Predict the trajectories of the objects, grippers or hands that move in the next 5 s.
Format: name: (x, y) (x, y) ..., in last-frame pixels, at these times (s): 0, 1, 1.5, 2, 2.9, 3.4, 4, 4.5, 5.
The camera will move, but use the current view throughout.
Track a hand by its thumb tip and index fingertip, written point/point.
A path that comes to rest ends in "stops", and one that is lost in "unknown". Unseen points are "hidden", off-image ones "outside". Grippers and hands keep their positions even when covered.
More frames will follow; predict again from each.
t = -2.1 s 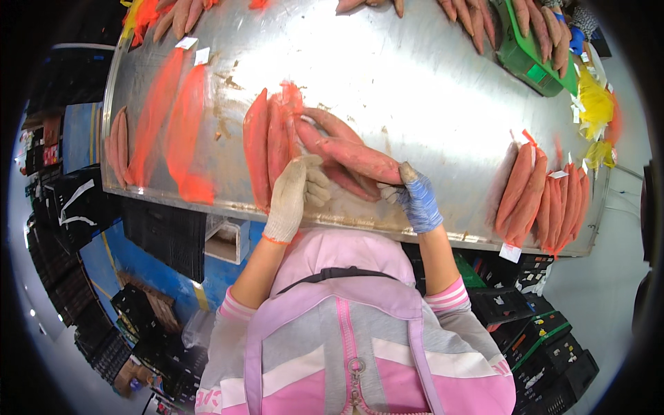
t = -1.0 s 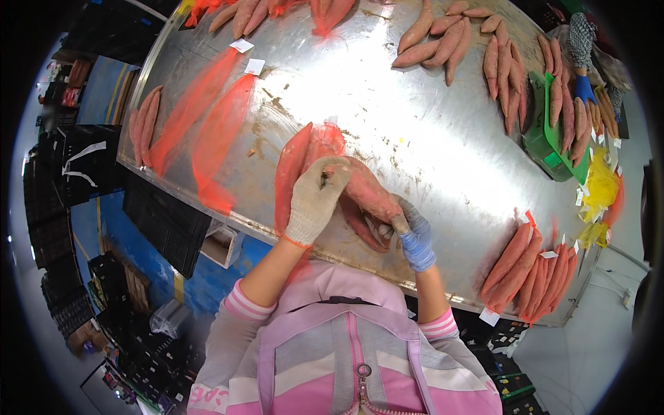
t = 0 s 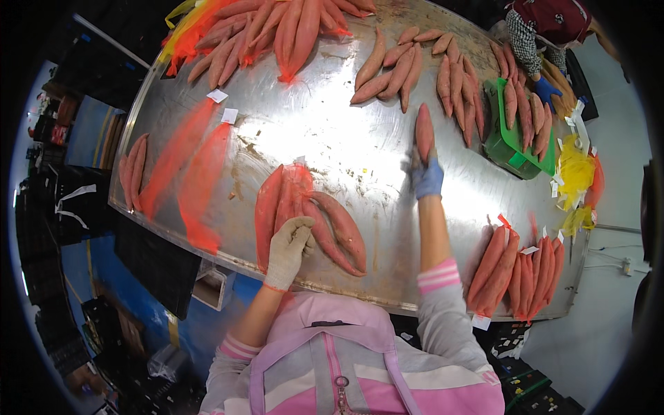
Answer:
short plump sweet potato: (424, 133) (430, 112) stops
large curved sweet potato: (343, 223) (344, 244) (339, 272) (341, 292) (333, 296) (333, 293) (331, 290) (334, 282) (333, 284)
left hand: (306, 227)/(313, 222) (318, 239)/(321, 231) (309, 233)/(308, 214) (323, 240)/(328, 225) (316, 240)/(325, 231) (308, 232)/(325, 227) (306, 234)/(317, 232) (297, 226)/(315, 228) (307, 233)/(327, 232)
right hand: (433, 148)/(418, 147) (371, 252)/(364, 248) (382, 277)/(375, 270) (400, 286)/(386, 287) (392, 288)/(383, 294) (394, 282)/(388, 292) (380, 283)/(367, 273) (385, 278)/(373, 286) (391, 276)/(377, 290)

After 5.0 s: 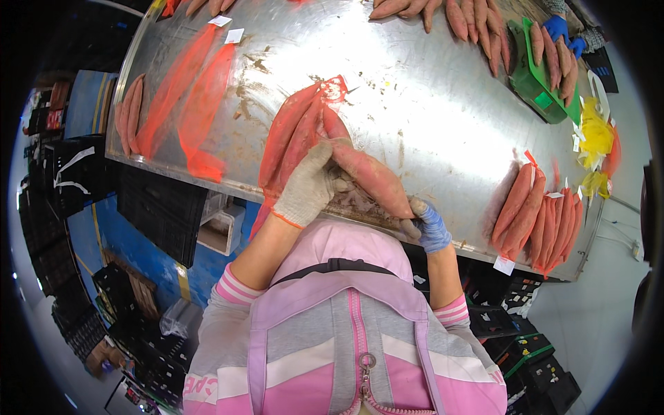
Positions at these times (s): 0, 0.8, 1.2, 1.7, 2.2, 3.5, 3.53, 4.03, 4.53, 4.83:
large curved sweet potato: (371, 176) (365, 179) (365, 172) (367, 174) (363, 174) (358, 177) (358, 177) (357, 177) (351, 180) (335, 178)
left hand: (325, 142)/(347, 143) (346, 160)/(351, 158) (329, 156)/(342, 157) (336, 159)/(340, 157) (334, 154)/(336, 153) (337, 157)/(336, 152) (336, 156)/(335, 152) (335, 157)/(334, 152) (337, 162)/(335, 153) (324, 159)/(326, 151)
right hand: (419, 199)/(401, 215) (403, 198)/(412, 172) (413, 199)/(417, 173) (407, 192)/(409, 180) (412, 195)/(403, 186) (402, 203)/(397, 191) (403, 203)/(398, 191) (401, 204)/(399, 190) (392, 209)/(392, 197) (378, 210)/(383, 198)

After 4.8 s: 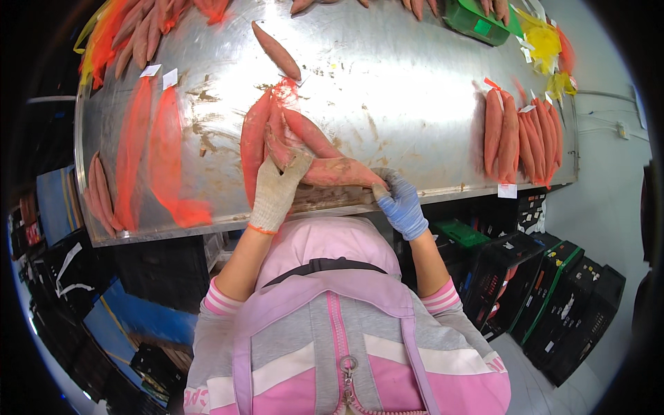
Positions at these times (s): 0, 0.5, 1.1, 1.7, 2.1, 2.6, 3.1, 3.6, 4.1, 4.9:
large curved sweet potato: (323, 171) (304, 175) (317, 169) (328, 170) (335, 147) outside stops
long tapered sweet potato: (313, 137) (313, 137) (313, 137) (313, 137) (313, 137) (313, 137) (313, 137) (349, 128) (356, 147) (336, 147)
red mesh bag of sweet potatoes: (258, 139) (258, 139) (258, 139) (258, 139) (258, 139) (258, 139) (268, 123) (253, 125) (263, 125) (263, 125)
left hand: (304, 158)/(302, 151) (286, 156)/(287, 149) (288, 173)/(272, 153) (301, 182)/(278, 149) (312, 164)/(295, 132) (302, 158)/(299, 145) (277, 156)/(271, 145) (271, 162)/(262, 138) (315, 141)/(304, 118) (258, 143)/(275, 133)
right hand: (373, 187)/(372, 174) (366, 191)/(365, 169) (375, 171)/(369, 145) (383, 174)/(371, 156) (386, 161)/(354, 163) outside (366, 47)/(358, 43) (376, 149)/(365, 148) (395, 156)/(366, 171) (394, 148)/(371, 147)

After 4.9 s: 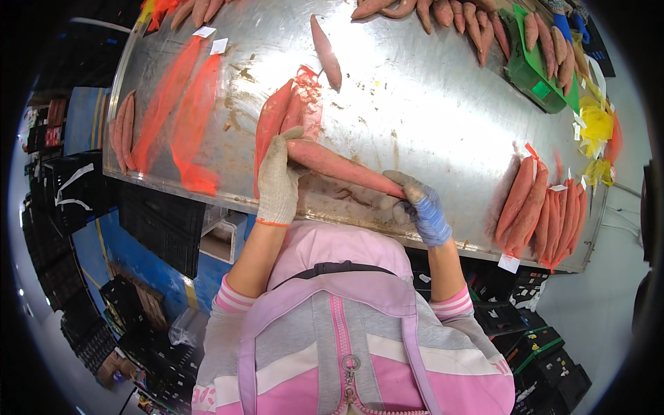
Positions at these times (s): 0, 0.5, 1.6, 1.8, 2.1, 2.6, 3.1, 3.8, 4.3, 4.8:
long tapered sweet potato: (343, 169) (340, 170) (339, 178) (336, 177) (316, 157) (310, 156) (324, 160) (325, 167) stops
left hand: (277, 137)/(298, 132) (268, 139)/(301, 130) (314, 152)/(315, 148) (331, 161)/(326, 158) (343, 173)/(336, 161) (341, 174)/(328, 158) (292, 151)/(291, 137) (308, 162)/(299, 134) (310, 168)/(306, 137) (319, 176)/(308, 138)
right hand: (406, 186)/(386, 177) (413, 181)/(389, 180) (422, 168)/(385, 188) (413, 166)/(376, 185) (374, 189)/(362, 179) (367, 198)/(365, 174) (373, 201)/(373, 174) (379, 199)/(375, 177) stops

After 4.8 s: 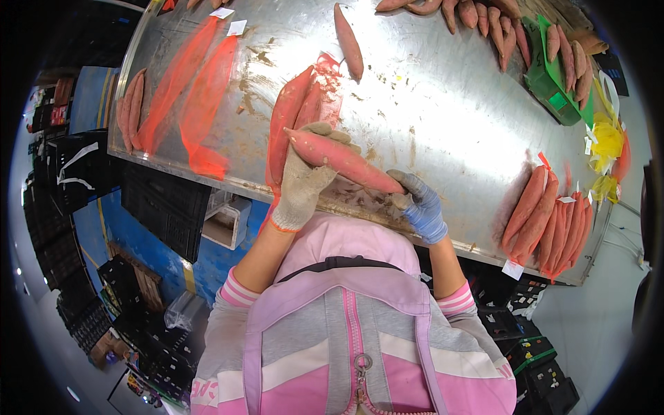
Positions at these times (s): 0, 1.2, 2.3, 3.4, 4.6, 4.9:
long tapered sweet potato: (344, 162) outside outside hidden hidden hidden
slender straight sweet potato: (349, 43) (349, 43) (366, 51) (369, 160) (375, 166) (382, 160)
left hand: (338, 167)/(327, 127) (349, 151)/(350, 140) (349, 155)/(349, 145) (302, 128)/(313, 133) (309, 135)/(317, 160) (312, 140)/(327, 145)
right hand: (393, 198)/(390, 174) (470, 47)/(459, 43) (386, 74)/(375, 77) (432, 177)/(394, 173) (431, 168)/(406, 189) (426, 177)/(410, 166)

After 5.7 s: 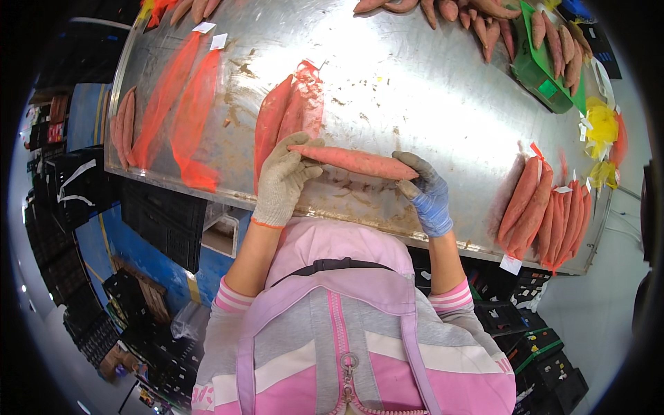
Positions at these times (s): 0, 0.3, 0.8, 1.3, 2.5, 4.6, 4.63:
left hand: (294, 149)/(304, 135) (296, 149)/(308, 137) (296, 149)/(308, 138) (300, 151)/(312, 141) (307, 152)/(310, 138) (278, 152)/(260, 139) (280, 150)/(262, 138)
right hand: (398, 184)/(402, 156) (399, 185)/(403, 157) (399, 183)/(400, 157) (404, 173)/(396, 165) (402, 170)/(393, 162) (407, 37)/(399, 34) (389, 60)/(382, 57)

